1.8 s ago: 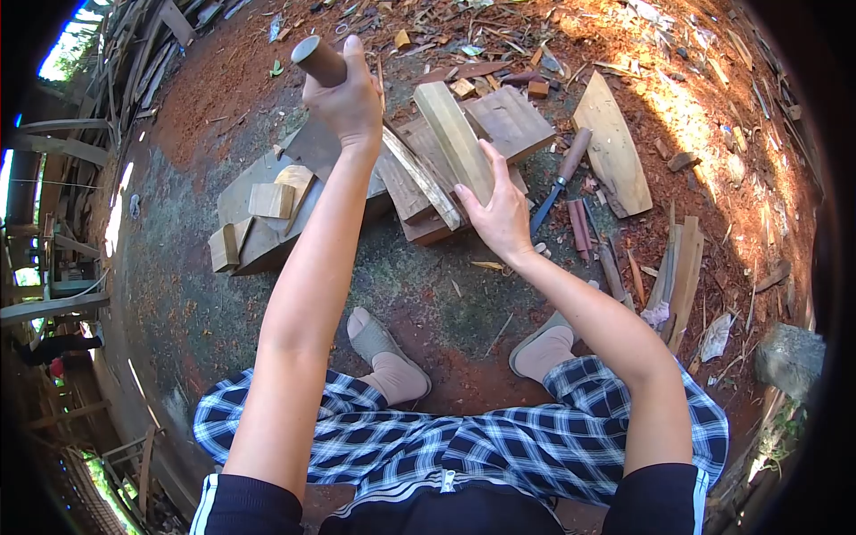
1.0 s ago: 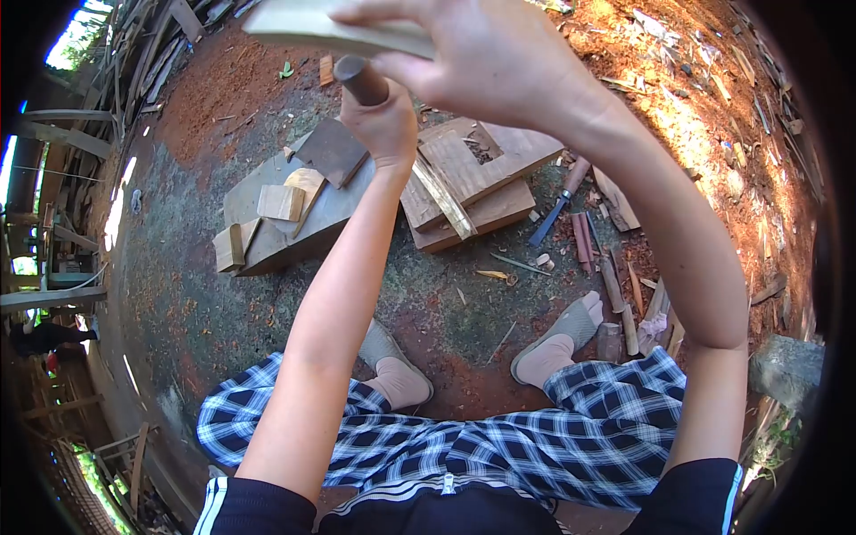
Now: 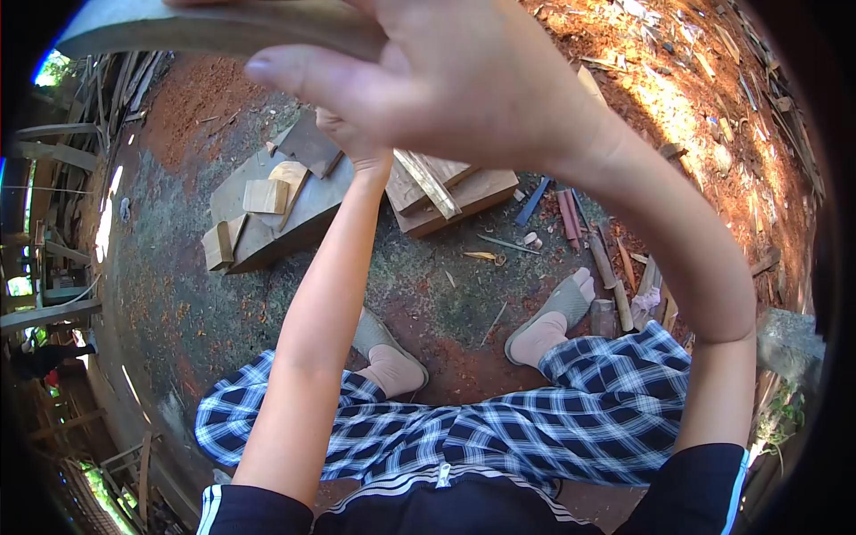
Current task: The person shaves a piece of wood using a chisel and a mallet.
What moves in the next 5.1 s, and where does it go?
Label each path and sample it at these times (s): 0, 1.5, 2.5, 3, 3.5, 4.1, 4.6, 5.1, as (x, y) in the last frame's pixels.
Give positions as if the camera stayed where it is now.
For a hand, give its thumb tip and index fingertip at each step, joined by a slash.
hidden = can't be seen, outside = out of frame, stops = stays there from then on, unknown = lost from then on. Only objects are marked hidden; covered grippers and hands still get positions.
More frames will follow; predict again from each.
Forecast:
chisel with round brown wooden handle: hidden (344, 107) (323, 97) (349, 76) (359, 70) (353, 90) (337, 89) (332, 128)
pale wooden block mallet: (254, 27) (429, 132) (440, 150) (455, 147) (451, 37) (402, 12) (356, 20) (467, 129)
left hand: (368, 93)/(362, 102) (345, 64)/(348, 83) (309, 47)/(310, 70) (366, 37)/(365, 56) (380, 45)/(372, 59) (383, 72)/(371, 77) (365, 67)/(357, 68) (292, 90)/(303, 110)
right hand: (315, 85)/(248, 45) (433, 182)/(454, 128) (436, 206)/(468, 149) (449, 194)/(483, 148) (443, 68)/(467, 10) (335, 60)/(300, 5) (320, 60)/(285, 9) (459, 168)/(487, 116)

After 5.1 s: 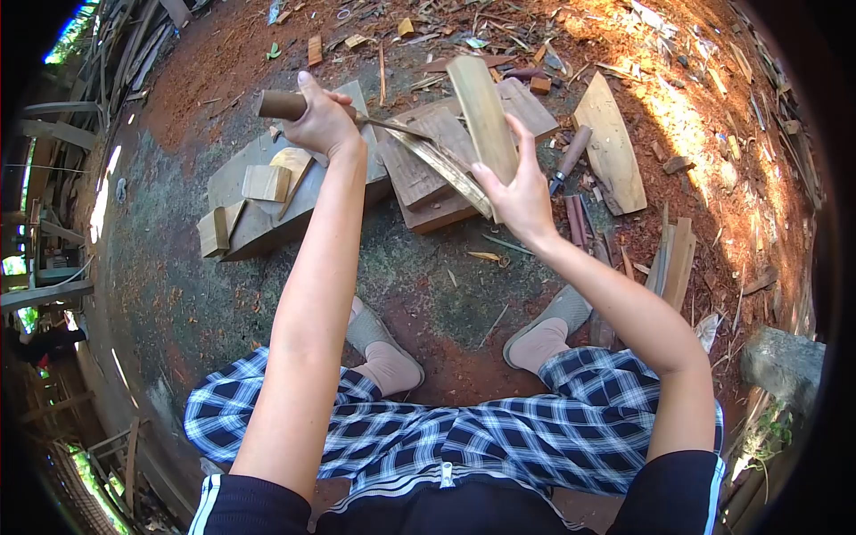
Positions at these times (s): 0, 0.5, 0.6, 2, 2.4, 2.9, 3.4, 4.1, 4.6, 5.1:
chisel with round brown wooden handle: (342, 115) (351, 105) (362, 100) (348, 119) (363, 102) (383, 93) (375, 77) (358, 102) (361, 87) (360, 92)
pale wooden block mallet: (486, 127) (463, 161) (467, 164) (433, 65) (490, 164) (467, 162) (491, 17) (438, 48) (470, 149) (453, 158)
left hand: (303, 73)/(314, 94) (302, 49)/(313, 75) (338, 38)/(342, 65) (303, 72)/(315, 94) (327, 42)/(332, 68) (386, 41)/(381, 60) (405, 51)/(398, 66) (378, 64)/(376, 82) (362, 39)/(359, 61) (369, 47)/(371, 71)
right hand: (475, 167)/(507, 115) (453, 208)/(491, 152) (456, 209)/(496, 155) (446, 116)/(452, 54) (489, 177)/(509, 150) (464, 181)/(485, 153) (455, 27)/outside (450, 107)/(460, 42) (465, 163)/(487, 146) (452, 179)/(477, 148)

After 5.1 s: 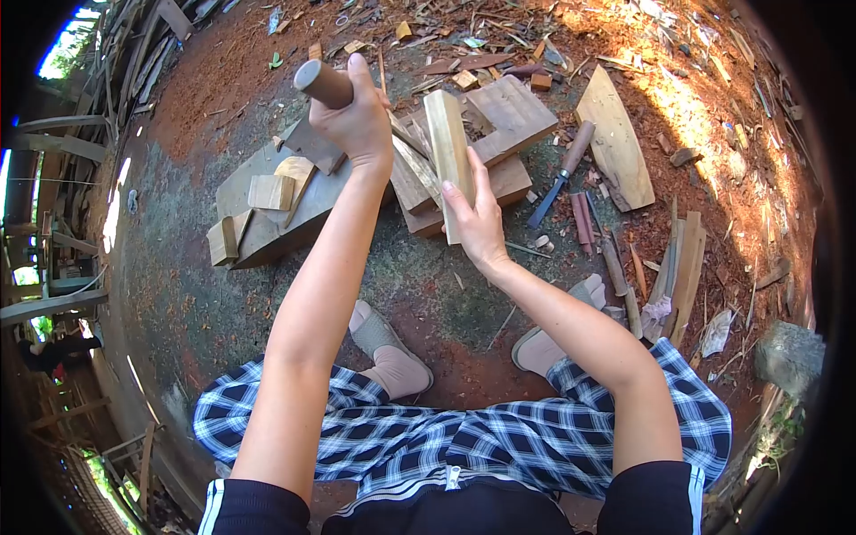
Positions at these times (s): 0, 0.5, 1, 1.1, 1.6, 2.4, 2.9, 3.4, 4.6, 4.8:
chisel with round brown wooden handle: (350, 100) (334, 111) (336, 82) (336, 81) (368, 75) (385, 73) (379, 75) (383, 66) (392, 112) (378, 117)
pale wooden block mallet: (451, 160) (447, 155) (451, 144) (465, 136) (500, 138) (481, 81) (464, 70) (487, 65) (350, 41) (364, 95)
left hand: (355, 56)/(360, 79) (299, 61)/(307, 80) (358, 47)/(359, 69) (359, 46)/(361, 69) (394, 42)/(395, 66) (415, 48)/(408, 65) (403, 48)/(397, 66) (406, 42)/(395, 58) (441, 89)/(417, 78) (418, 89)/(396, 82)
right hand: (449, 182)/(475, 149) (447, 173)/(466, 142) (480, 166)/(452, 138) (500, 157)/(463, 135) (528, 174)/(500, 140) (510, 126)/(492, 77) (486, 113)/(469, 55) (481, 88)/(474, 4) (405, 99)/(327, 37) (418, 145)/(357, 89)

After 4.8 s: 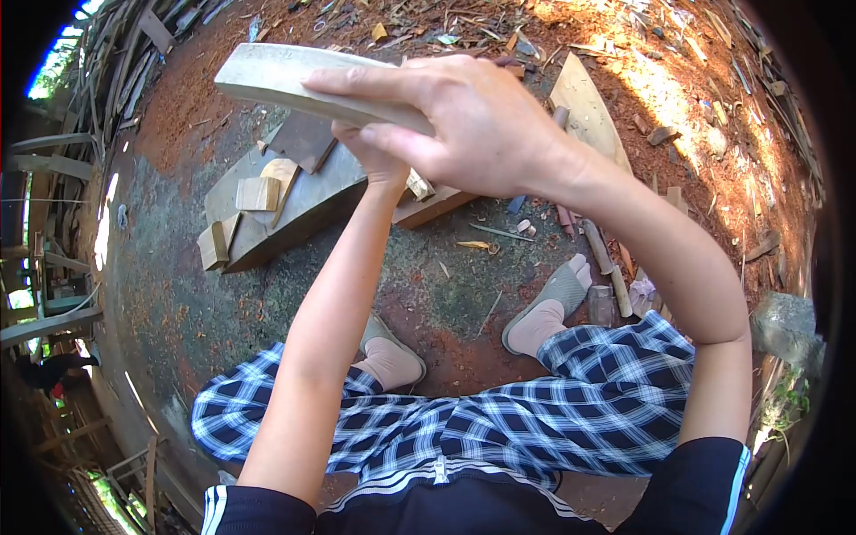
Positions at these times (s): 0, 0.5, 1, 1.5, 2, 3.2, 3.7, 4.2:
chisel with round brown wooden handle: (353, 112) (326, 127) (343, 91) (365, 84) (361, 95) hidden (331, 148) (315, 108)
pale wooden block mallet: (334, 88) (448, 122) (450, 118) (451, 113) (345, 29) (320, 94) (442, 133) (439, 149)
left hand: (388, 84)/(368, 79) (272, 86)/(287, 106) (358, 45)/(357, 72) (390, 54)/(385, 76) (394, 75)/(379, 75) (367, 72)/(358, 87) (287, 109)/(295, 128) (297, 57)/(301, 84)
right hand: (385, 129)/(328, 84) (455, 151)/(452, 114) unknown

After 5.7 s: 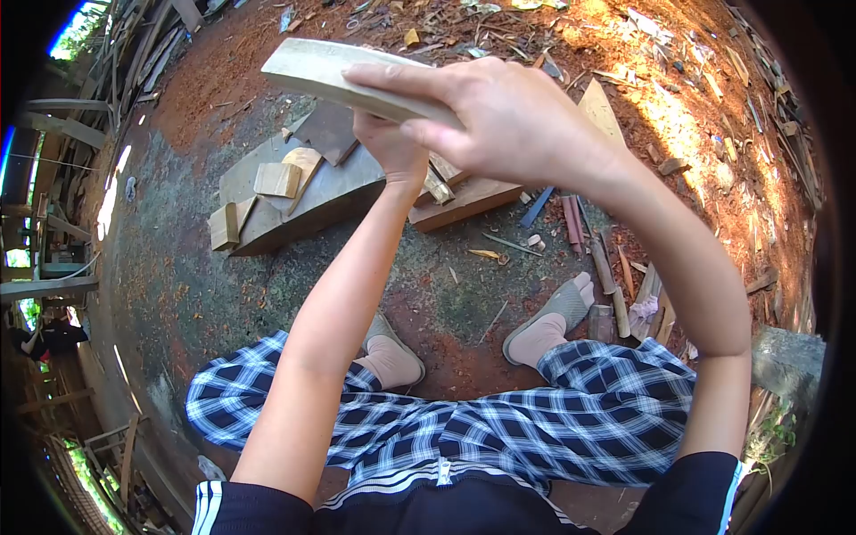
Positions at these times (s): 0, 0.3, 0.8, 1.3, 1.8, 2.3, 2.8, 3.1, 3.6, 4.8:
chisel with round brown wooden handle: hidden hidden (356, 142) (369, 97) (380, 92) (392, 92) (369, 110) (356, 119) (361, 83) (347, 121)
pale wooden block mallet: (368, 83) (359, 83) (477, 130) (476, 130) (475, 130) (466, 37) (390, 87) (461, 103) (475, 126) (339, 86)
thin rough-hewn strip of wood: (436, 183) (436, 183) (411, 155) (430, 168) stops
left hand: (422, 85)/(393, 74) (407, 89)/(376, 81) (304, 102)/(313, 120) (370, 44)/(364, 70) (403, 61)/(392, 82) (421, 66)/(402, 75) (429, 92)/(408, 87) (323, 65)/(331, 88) (370, 44)/(368, 66) (370, 83)/(359, 85)
right hand: (411, 110)/(358, 67) (397, 120)/(356, 74) (482, 157)/(482, 121) (482, 163)/(485, 126) (482, 163)/(484, 125) (456, 62)/(454, 8) (427, 126)/(386, 59) (469, 129)/(468, 89) (483, 159)/(484, 123) (363, 122)/(321, 82)

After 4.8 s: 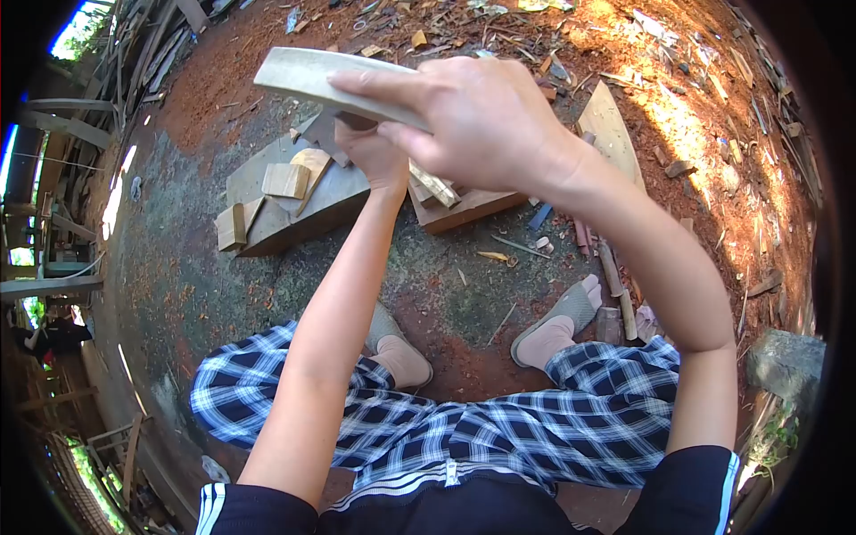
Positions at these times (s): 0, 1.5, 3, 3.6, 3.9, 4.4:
chisel with round brown wooden handle: (358, 122) (400, 103) (429, 94) (388, 128) (375, 133) (420, 92)
pale wooden block mallet: (354, 86) (490, 145) (486, 28) (440, 51) (482, 129) (482, 127)
thin rough-hewn strip of wood: (431, 182) (459, 152) (484, 171) (442, 150) (435, 153) (435, 153)
left hand: (382, 84)/(370, 86) (416, 59)/(408, 79) (461, 79)/(446, 84) (361, 80)/(363, 98) (327, 87)/(335, 106) (448, 58)/(435, 71)
right hand: (379, 123)/(336, 82) (482, 178)/(516, 145) (500, 46)/outside (455, 95)/(451, 39) (486, 155)/(493, 121) (487, 159)/(494, 123)

